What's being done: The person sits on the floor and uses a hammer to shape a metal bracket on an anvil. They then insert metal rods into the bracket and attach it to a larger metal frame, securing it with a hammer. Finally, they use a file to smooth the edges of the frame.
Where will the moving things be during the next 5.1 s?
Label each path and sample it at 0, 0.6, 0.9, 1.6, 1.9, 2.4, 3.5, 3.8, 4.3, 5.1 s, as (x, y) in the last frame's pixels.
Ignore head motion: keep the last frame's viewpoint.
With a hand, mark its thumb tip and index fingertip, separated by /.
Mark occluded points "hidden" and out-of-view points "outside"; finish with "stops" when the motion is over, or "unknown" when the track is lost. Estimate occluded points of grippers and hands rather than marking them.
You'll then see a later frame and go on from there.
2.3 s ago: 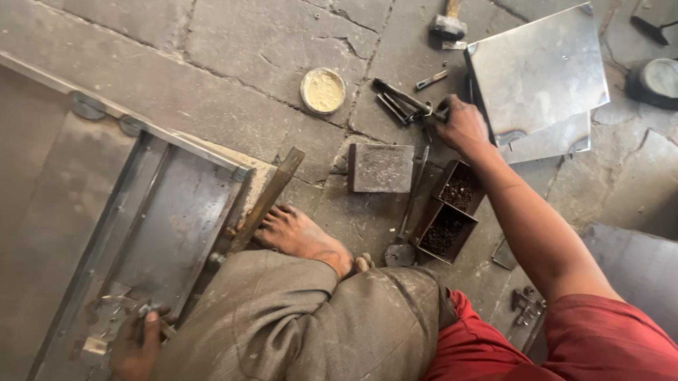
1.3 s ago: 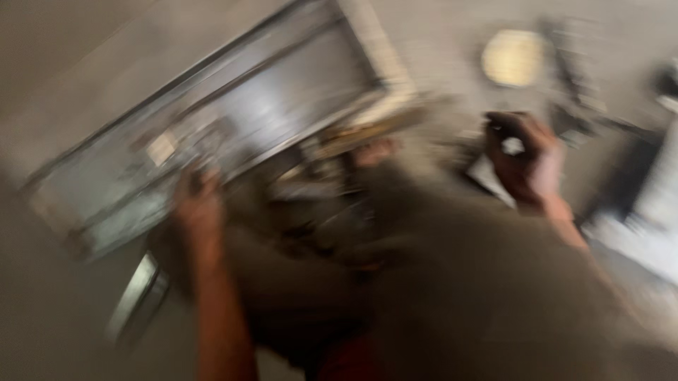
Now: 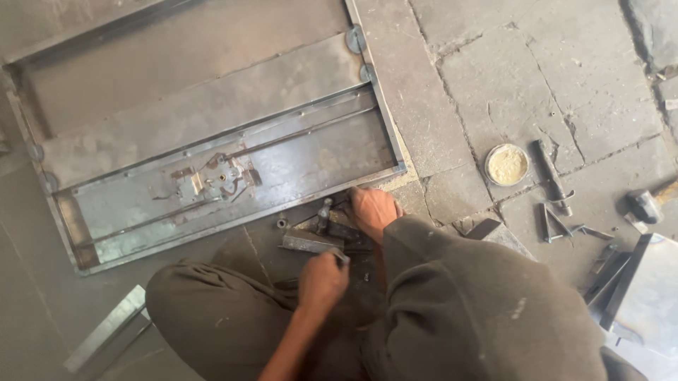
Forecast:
small metal hinge bracket with pin: hidden (274, 207) (278, 207) (276, 156) (290, 159) (281, 166) (282, 161) (283, 141) outside outside
round tin of yellowish paste: (506, 165) (506, 165) (506, 165) (506, 165) (486, 147) (462, 165) (471, 148) stops
yellow-handled screwdriver: hidden (532, 157) (519, 157) (542, 151) (507, 135) (483, 147) (539, 142) (539, 142) (539, 142) hidden
small thin stick: hidden hidden hidden hidden hidden hidden hidden hidden (400, 71) (349, 79)
left hand: (344, 260)/(338, 260) (275, 207)/(277, 199) (276, 196)/(277, 190) (274, 147)/(274, 136) (287, 149)/(286, 139) (278, 156)/(275, 147) (284, 155)/(275, 145) (284, 131)/(274, 121) outside outside
right hand: (347, 204)/(357, 197) (511, 161)/(523, 157) (500, 163)/(510, 160) (511, 162)/(515, 159) (472, 168)/(509, 136) (451, 186)/(480, 155) (462, 165)/(463, 158) (460, 176)/(458, 168) (407, 74)/(409, 71) (356, 84)/(359, 78)

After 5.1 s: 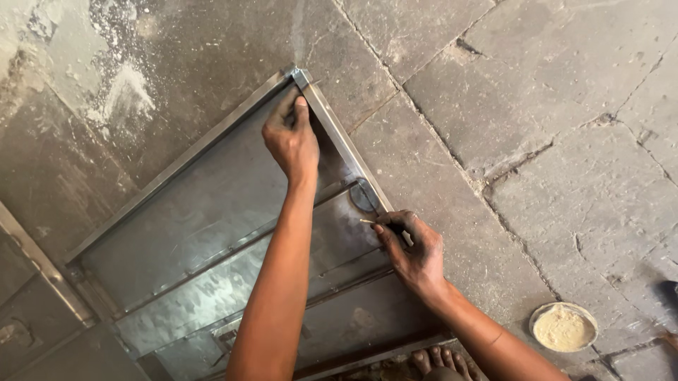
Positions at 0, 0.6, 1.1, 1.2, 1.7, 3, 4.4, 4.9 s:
small metal hinge bracket with pin: (299, 104) (312, 98) (309, 97) (309, 98) (309, 98) (310, 104) (293, 153) (306, 147)
small thin stick: (368, 222) (342, 108) (331, 110) (330, 111) (332, 112) (342, 90) hidden hidden
left hand: (300, 94)/(295, 86) (316, 91)/(311, 92) (316, 91)/(310, 92) (316, 91)/(310, 93) (317, 91)/(311, 93) (309, 100)/(300, 94) (311, 180)/(277, 129) (322, 172)/(281, 112)
right hand: (378, 226)/(380, 218) (355, 100)/(353, 102) (341, 101)/(341, 106) (340, 102)/(342, 108) (339, 108)/(339, 104) (347, 90)/(345, 84) (315, 180)/(303, 162) (524, 237)/(525, 232)

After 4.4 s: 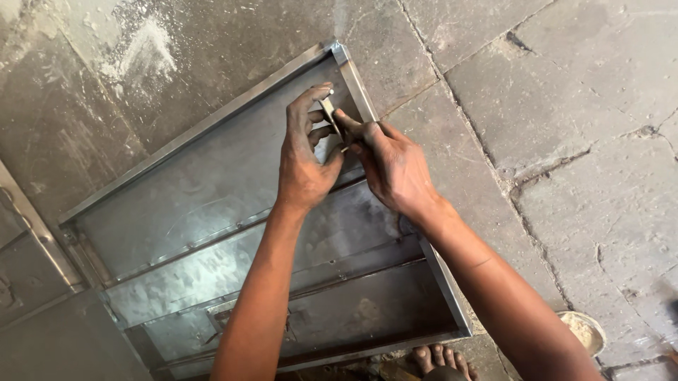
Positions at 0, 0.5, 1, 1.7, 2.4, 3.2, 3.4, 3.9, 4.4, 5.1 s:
small metal hinge bracket with pin: (332, 116) (342, 114) (341, 92) (340, 65) (352, 72) (366, 79) (366, 81) (373, 84) (372, 80) (380, 110)
small thin stick: hidden hidden hidden (520, 227) (501, 216) (399, 98) (386, 99) (386, 102) (389, 99) (408, 81)
left hand: (344, 149)/(322, 88) (353, 142)/(323, 71) (305, 74)/(291, 64) (348, 62)/(341, 55) (355, 72)/(350, 61) (374, 76)/(366, 81) (375, 77)/(367, 82) (382, 80)/(374, 84) (379, 78)/(373, 83) (392, 131)/(378, 73)
right hand: (355, 147)/(346, 126) (556, 227)/(558, 223) (585, 337)/(591, 330) (523, 238)/(536, 235) (503, 228)/(514, 219) (412, 96)/(406, 97) (399, 95)/(396, 94) (397, 96)/(396, 94) (400, 95)/(399, 92) (419, 83)/(417, 76)

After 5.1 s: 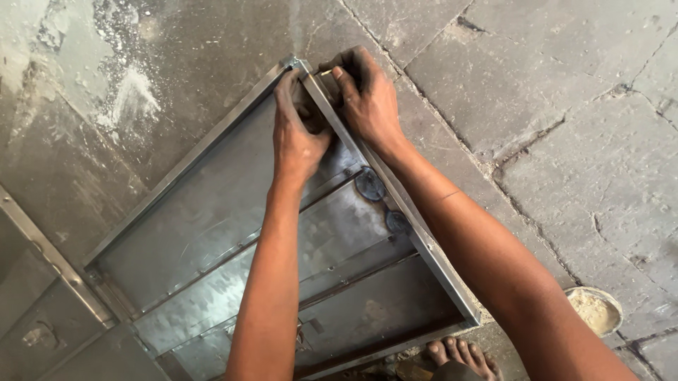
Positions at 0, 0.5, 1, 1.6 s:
small metal hinge bracket with pin: (310, 106) (317, 110) (293, 313) outside
small thin stick: (326, 72) (328, 83) (336, 322) outside
left hand: (333, 123)/(294, 73) (338, 123)/(297, 81) (331, 332)/(258, 320) outside
right hand: (337, 71)/(335, 65) (338, 75)/(339, 78) (349, 324)/(348, 308) outside

